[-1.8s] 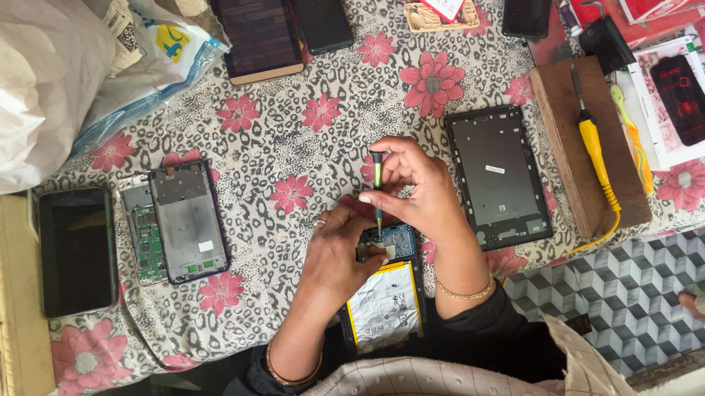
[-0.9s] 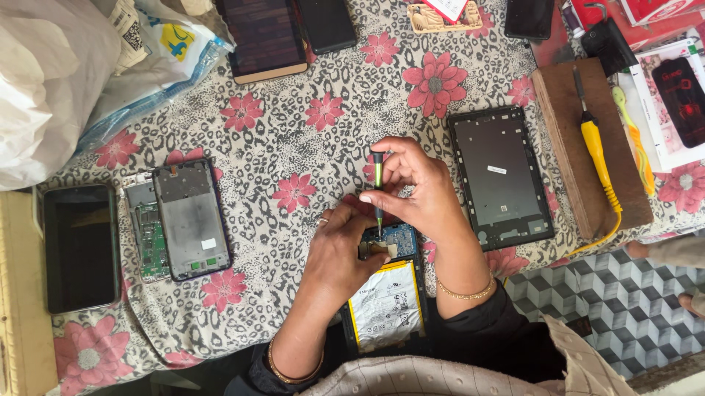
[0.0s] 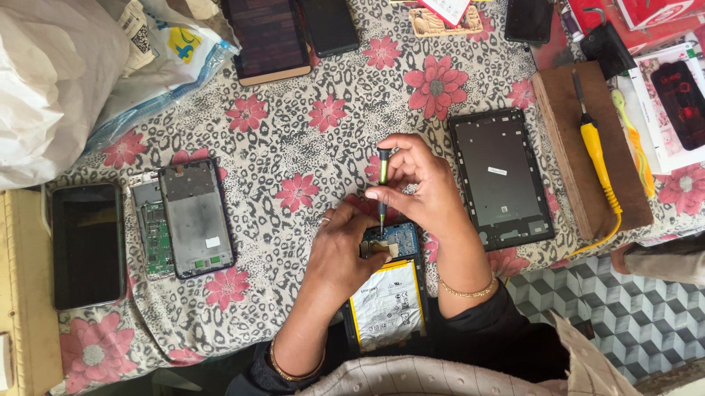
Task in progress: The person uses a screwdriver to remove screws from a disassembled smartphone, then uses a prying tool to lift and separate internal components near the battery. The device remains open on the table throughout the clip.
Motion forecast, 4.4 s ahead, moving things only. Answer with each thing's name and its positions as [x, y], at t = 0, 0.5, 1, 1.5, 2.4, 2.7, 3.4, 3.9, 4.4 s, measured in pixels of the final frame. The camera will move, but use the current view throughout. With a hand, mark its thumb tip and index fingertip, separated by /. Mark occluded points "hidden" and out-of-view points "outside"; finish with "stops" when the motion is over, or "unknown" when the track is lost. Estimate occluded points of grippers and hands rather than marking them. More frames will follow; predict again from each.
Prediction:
green and black screwdriver: [382, 189] [384, 190] [382, 198] [380, 200] [376, 203] [379, 200] stops
right hand: [368, 194]/[381, 145] [369, 195]/[384, 145] [374, 208]/[383, 162] [372, 210]/[379, 161] [369, 218]/[374, 174] [372, 212]/[379, 168] [371, 213]/[378, 168] [370, 216]/[376, 171] [370, 207]/[379, 159]

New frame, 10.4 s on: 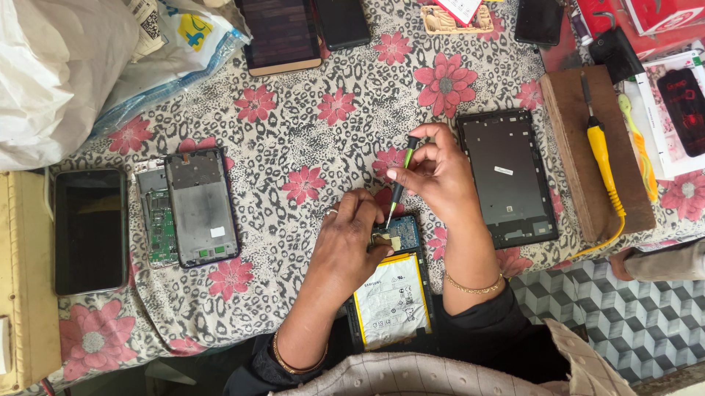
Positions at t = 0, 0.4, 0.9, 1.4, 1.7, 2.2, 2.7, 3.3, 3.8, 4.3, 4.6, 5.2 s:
green and black screwdriver: [401, 179] [398, 182] [397, 180] [400, 187] [404, 178] [400, 172] [412, 178] [421, 183] [437, 212] [438, 247] [434, 244] [432, 241]
opened tablet with white, yellow-edged battery: [388, 286] [388, 286] [389, 286] [384, 288] [382, 267] stops
left hand: [386, 252]/[378, 221] [391, 250]/[378, 224] [384, 242]/[387, 205] [380, 254]/[375, 212] [363, 228]/[352, 192] [378, 223]/[372, 208] [366, 213]/[364, 200] [372, 218]/[368, 209] [342, 225]/[355, 233] [342, 251]/[357, 267] [342, 251]/[355, 266] [346, 246]/[356, 262]
right hand: [390, 172]/[411, 136] [388, 178]/[408, 137] [391, 178]/[410, 135] [396, 189]/[409, 142] [400, 177]/[418, 132] [399, 173]/[431, 134] [419, 178]/[461, 142] [425, 188]/[474, 156] [448, 217]/[506, 194] [441, 257]/[515, 240] [435, 255]/[509, 234] [429, 251]/[505, 232]

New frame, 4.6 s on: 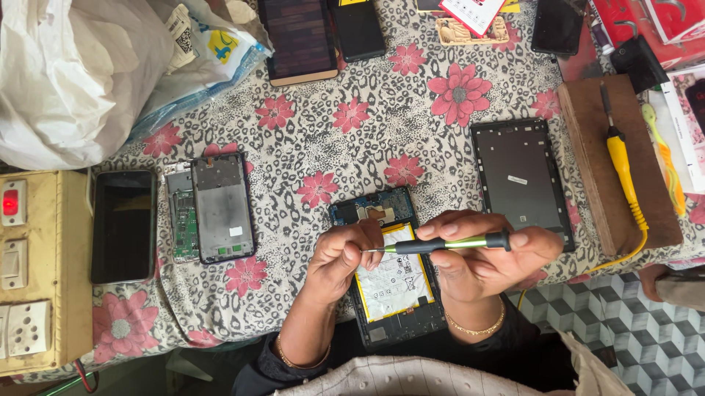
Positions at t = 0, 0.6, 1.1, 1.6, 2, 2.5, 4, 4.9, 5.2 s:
green and black screwdriver: [437, 245] [436, 242] [445, 221] [410, 173] [407, 173] stops
left hand: [350, 250]/[364, 266] [354, 245]/[365, 262] [324, 217]/[353, 230] [371, 233]/[364, 191] [369, 230]/[361, 192] [369, 230]/[359, 193] [369, 230]/[361, 194] [368, 228]/[366, 189] [364, 223]/[380, 201]
right hand: [438, 256]/[512, 237] [433, 251]/[508, 235] [463, 227]/[530, 212] [410, 169]/[442, 141] [407, 168]/[437, 140] [404, 164]/[441, 137] stops

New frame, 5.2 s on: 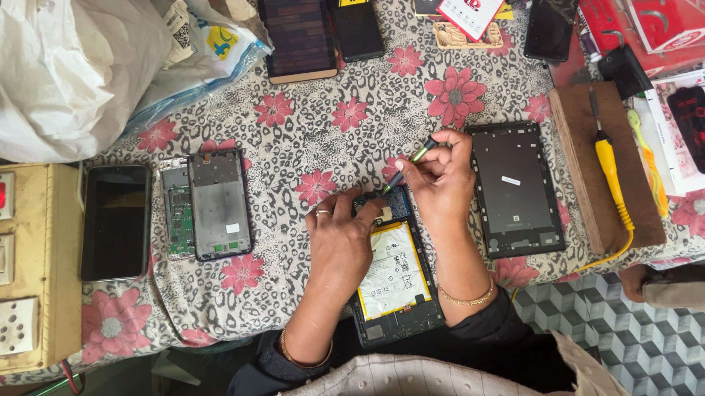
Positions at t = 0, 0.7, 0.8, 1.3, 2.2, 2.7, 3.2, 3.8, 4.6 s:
left hand: [362, 222]/[379, 201] [368, 226]/[368, 203] [365, 224]/[369, 202] [366, 222]/[375, 201] [362, 224]/[381, 202] [366, 225]/[371, 203] [368, 226]/[366, 194] [375, 218]/[368, 204] [367, 211]/[364, 205]

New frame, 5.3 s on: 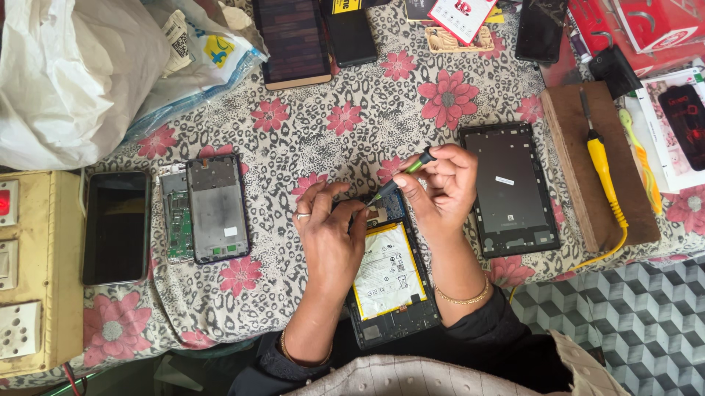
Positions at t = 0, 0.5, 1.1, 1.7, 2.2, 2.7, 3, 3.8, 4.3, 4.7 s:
left hand: [363, 215]/[360, 207] [363, 215]/[360, 207] [363, 215]/[359, 208] [363, 214]/[360, 207] [368, 219]/[356, 197] [365, 220]/[358, 196] [365, 221]/[356, 194] [366, 221]/[353, 191] [368, 232]/[358, 203] [370, 230]/[357, 199]
right hand: [398, 179]/[435, 152] [395, 180]/[429, 154] [390, 184]/[423, 161] [391, 184]/[425, 162] [385, 177]/[412, 154] [381, 175]/[404, 154] [381, 175]/[404, 154] [386, 176]/[414, 156] [415, 177]/[453, 156] [401, 187]/[433, 163]

